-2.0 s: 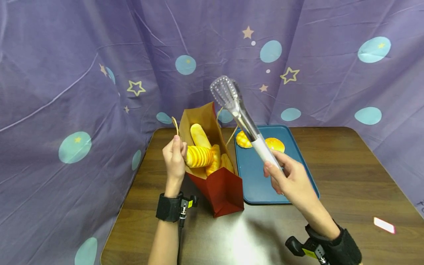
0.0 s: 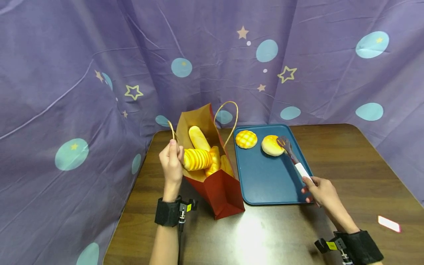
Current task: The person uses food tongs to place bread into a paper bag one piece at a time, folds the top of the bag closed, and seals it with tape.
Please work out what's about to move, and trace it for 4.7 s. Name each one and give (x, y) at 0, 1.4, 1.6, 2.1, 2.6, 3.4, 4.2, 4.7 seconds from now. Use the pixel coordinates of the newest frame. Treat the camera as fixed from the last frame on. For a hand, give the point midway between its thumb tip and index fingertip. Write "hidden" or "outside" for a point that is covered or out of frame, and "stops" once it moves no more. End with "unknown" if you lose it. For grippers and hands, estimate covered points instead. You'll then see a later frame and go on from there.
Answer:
metal tongs with white handle: (297, 164) (240, 116) (234, 121) (233, 124) (276, 112) (266, 153) (267, 156) (271, 154)
smooth round bun: (272, 145) (204, 90) (200, 98) (211, 139) stops
right hand: (309, 181) (258, 144) (253, 145) (254, 146) (285, 139) (278, 168) (279, 170) (283, 169)

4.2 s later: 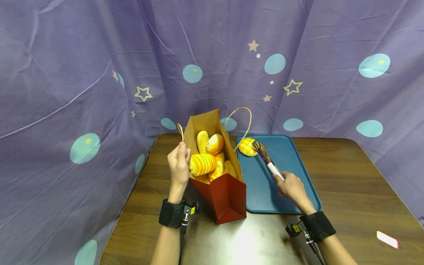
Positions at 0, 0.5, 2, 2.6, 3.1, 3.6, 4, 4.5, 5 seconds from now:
metal tongs with white handle: (270, 163) (274, 162) (263, 145) (256, 152) (286, 135) (282, 163) (279, 170) (278, 170) hidden
crosshatched pineapple bun: (248, 146) (252, 143) (217, 117) (224, 169) stops
left hand: (186, 153) (185, 153) (186, 153) (186, 153) (187, 152) (187, 149) (184, 146) (192, 143) unknown
right hand: (281, 178) (285, 177) (286, 174) (279, 176) (298, 165) (295, 180) (291, 187) (290, 188) unknown

